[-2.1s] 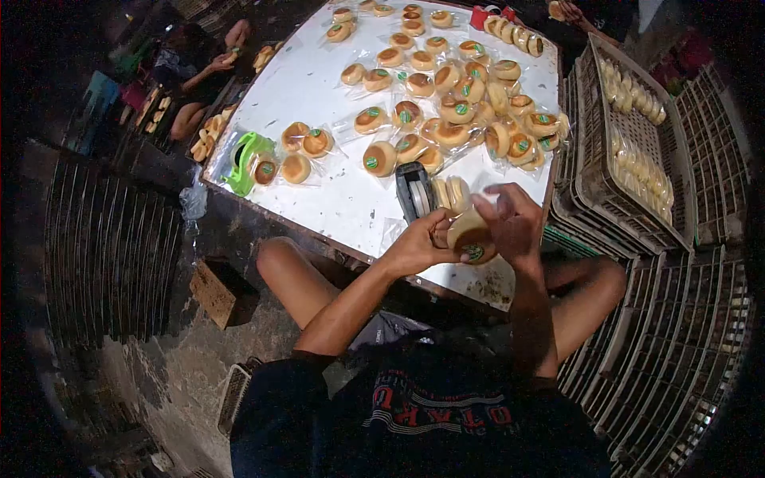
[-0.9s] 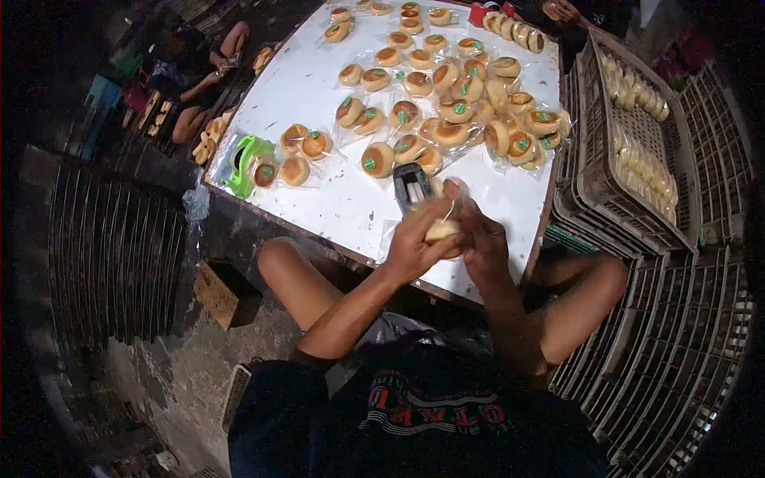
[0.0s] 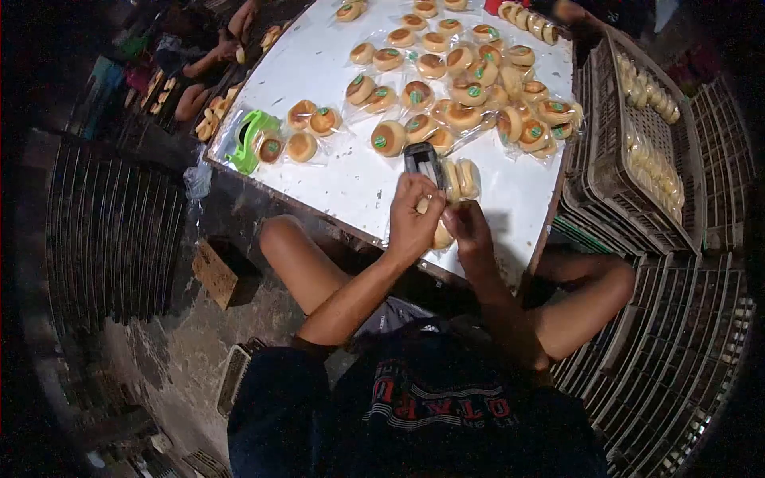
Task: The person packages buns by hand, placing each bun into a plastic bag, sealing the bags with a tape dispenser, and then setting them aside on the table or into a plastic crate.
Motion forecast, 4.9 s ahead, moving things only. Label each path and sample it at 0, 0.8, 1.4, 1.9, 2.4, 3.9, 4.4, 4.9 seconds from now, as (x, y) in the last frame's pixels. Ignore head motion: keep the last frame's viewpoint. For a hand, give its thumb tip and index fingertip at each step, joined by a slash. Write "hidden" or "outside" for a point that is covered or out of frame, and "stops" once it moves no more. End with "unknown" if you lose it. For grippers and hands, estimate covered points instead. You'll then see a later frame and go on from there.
bagged bun with green sticker: (438, 227) (412, 190) (443, 228) (486, 179) stops
bagged bun with green sticker: (387, 139) (387, 139) (387, 139) (388, 133) (460, 212) (446, 233) (434, 225) (406, 189)
left hand: (441, 194)/(434, 195) (413, 189)/(415, 173) (434, 193)/(458, 204) (401, 142)/(385, 127) (468, 216)/(468, 192) (452, 202)/(451, 208) (435, 193)/(431, 194) (400, 172)/(406, 167)
right hand: (444, 213)/(446, 211) (451, 228)/(455, 219) (450, 226)/(457, 194) (481, 187)/(506, 167) (481, 196)/(474, 193) (466, 203)/(470, 195) (441, 213)/(443, 208) (434, 206)/(437, 209)

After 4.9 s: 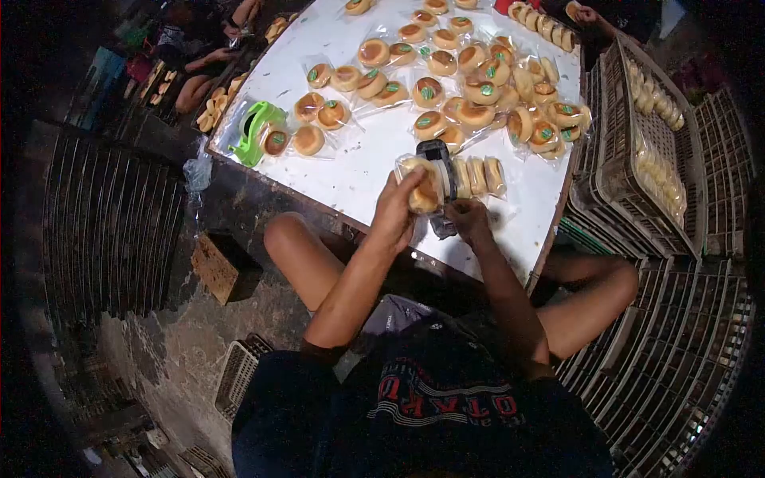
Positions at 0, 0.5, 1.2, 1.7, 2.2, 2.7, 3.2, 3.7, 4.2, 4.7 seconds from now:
bagged bun with green sticker: (421, 186) (434, 197) (520, 171) (513, 174) stops
bagged bun with green sticker: (429, 124) (429, 124) (429, 124) (444, 116) (470, 202) (451, 207) (443, 220) (464, 225) (469, 240) (443, 213)
left hand: (419, 168)/(423, 164) (446, 214)/(436, 174) (486, 155)/(463, 133) (439, 98)/(440, 109) (447, 169)/(461, 177) (454, 191)/(458, 178) (442, 180)/(454, 182) (482, 214)/(474, 209) (478, 200)/(481, 204) (440, 182)/(426, 161)
right hand: (446, 204)/(449, 207) (459, 218)/(463, 224) (518, 176)/(536, 163) (508, 179)/(523, 166) (476, 209)/(506, 178) (479, 189)/(477, 186) (462, 191)/(484, 165) (508, 190)/(500, 173) (492, 211)/(494, 203) (460, 204)/(458, 190)

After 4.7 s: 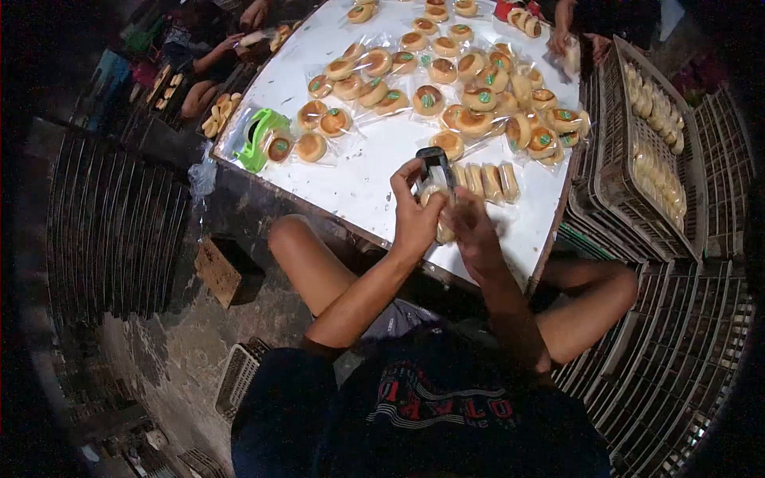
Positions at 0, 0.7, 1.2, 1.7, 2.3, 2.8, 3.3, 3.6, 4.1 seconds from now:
bagged bun with green sticker: (440, 219) (427, 198) (459, 232) (520, 179) stops
bagged bun with green sticker: (446, 146) (446, 146) (446, 146) (452, 141) (453, 198) (479, 260) (453, 219) (453, 218) (467, 221)
left hand: (436, 188)/(423, 167) (437, 203)/(438, 177) (453, 201)/(472, 214) (475, 154)/(468, 137) (474, 183)/(474, 177) (443, 189)/(478, 197) (447, 192)/(452, 182) (434, 174)/(453, 177) (475, 209)/(471, 182)
right hand: (456, 209)/(455, 196) (466, 226)/(470, 220) (468, 241)/(477, 206) (510, 186)/(533, 173) (478, 196)/(496, 180) (477, 202)/(484, 209) (477, 198)/(476, 195) (488, 194)/(495, 184) (491, 202)/(483, 188)

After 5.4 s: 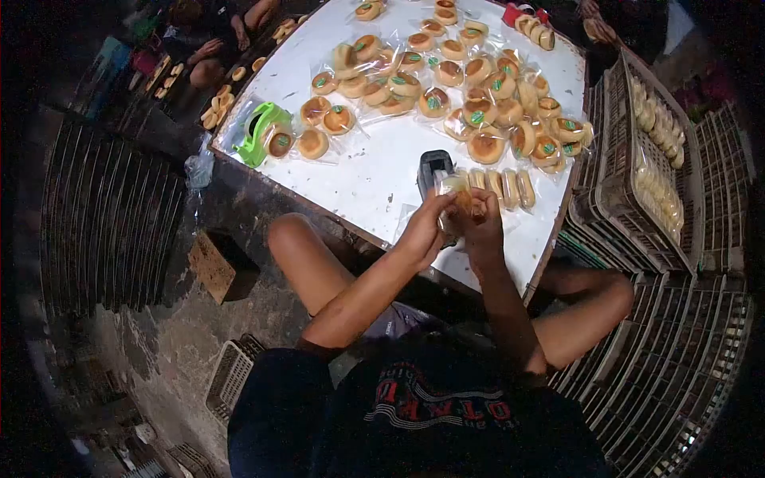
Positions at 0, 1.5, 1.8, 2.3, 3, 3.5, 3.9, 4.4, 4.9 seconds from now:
bagged bun with green sticker: (460, 202) (546, 195) (541, 191) stops
bagged bun with green sticker: (478, 114) (478, 114) (483, 112) (480, 209) (457, 227) (455, 230) (471, 232) (474, 249) (463, 238)
left hand: (447, 194)/(449, 188) (504, 154)/(483, 133) (486, 128)/(489, 105) (499, 215)/(488, 193) (469, 216)/(470, 206) (447, 184)/(462, 187) (484, 212)/(480, 192) (482, 218)/(478, 224) (468, 206)/(464, 210)
right hand: (463, 203)/(462, 197) (543, 193)/(561, 182) (532, 198)/(560, 187) (503, 197)/(503, 184) (491, 201)/(489, 189) (476, 203)/(500, 181) (494, 207)/(481, 202) (498, 214)/(501, 207) (479, 217)/(480, 227)

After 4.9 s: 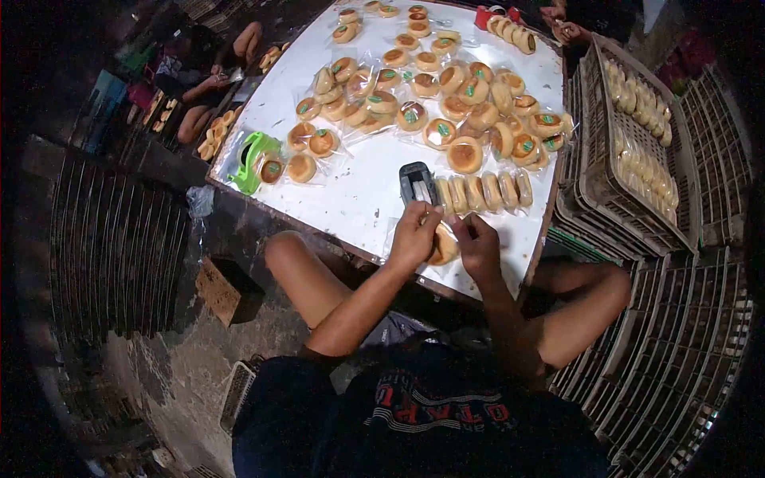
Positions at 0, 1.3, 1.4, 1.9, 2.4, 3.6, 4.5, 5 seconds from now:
bagged bun with green sticker: (440, 244) (433, 223) (441, 232) (549, 176) (540, 190) (533, 188) stops
bagged bun with green sticker: (464, 155) (464, 155) (464, 155) (464, 155) (489, 147) (437, 228) (440, 244) (418, 211)
left hand: (440, 212)/(437, 217) (442, 243)/(445, 208) (446, 249)/(454, 220) (471, 169)/(462, 164) (503, 165)/(487, 149) (442, 219)/(438, 202) (443, 206)/(439, 210) (408, 194)/(417, 190)
right hand: (454, 222)/(457, 231) (437, 233)/(447, 231) (453, 234)/(463, 226) (545, 183)/(565, 175) (519, 186)/(532, 175) (459, 201)/(451, 190) (451, 221)/(454, 226) (436, 211)/(442, 219)

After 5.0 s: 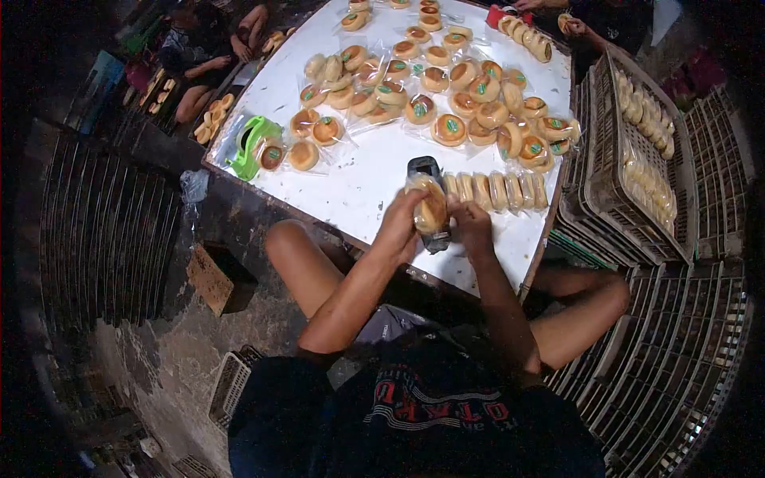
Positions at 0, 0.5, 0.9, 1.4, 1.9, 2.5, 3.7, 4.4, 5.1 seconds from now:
bagged bun with green sticker: (498, 191) (498, 191) (498, 191) (498, 191) (541, 154) (605, 95) hidden hidden hidden
bagged bun with green sticker: (514, 191) (514, 191) (514, 191) (514, 191) (559, 161) (633, 108) hidden hidden hidden
bagged bun with green sticker: (527, 191) (527, 191) (527, 191) (527, 191) (522, 192) (639, 115) hidden hidden hidden
bagged bun with green sticker: (539, 190) (539, 190) (539, 190) (539, 190) (538, 193) (656, 126) hidden hidden hidden
bagged bun with green sticker: (428, 207) (421, 203) (452, 232) (561, 183) (551, 187) (663, 132) hidden hidden hidden
bagged bun with green sticker: (533, 151) (533, 151) (533, 151) (533, 151) (533, 151) hidden (534, 163) (466, 194) (473, 256)
left hand: (422, 189)/(430, 185) (429, 213)/(432, 188) (456, 228)/(467, 217) (466, 193)/(476, 202) (524, 158)/(504, 175) (626, 90)/(608, 81) (441, 175)/(450, 180) (423, 179)/(455, 184) (472, 254)/(478, 241)
right hand: (445, 207)/(449, 215) (461, 236)/(463, 231) (462, 232)/(473, 219) (554, 186)/(569, 176) (538, 189)/(569, 174) (640, 123)/(674, 127) (527, 172)/(536, 153) (464, 203)/(477, 191) (519, 201)/(507, 191)

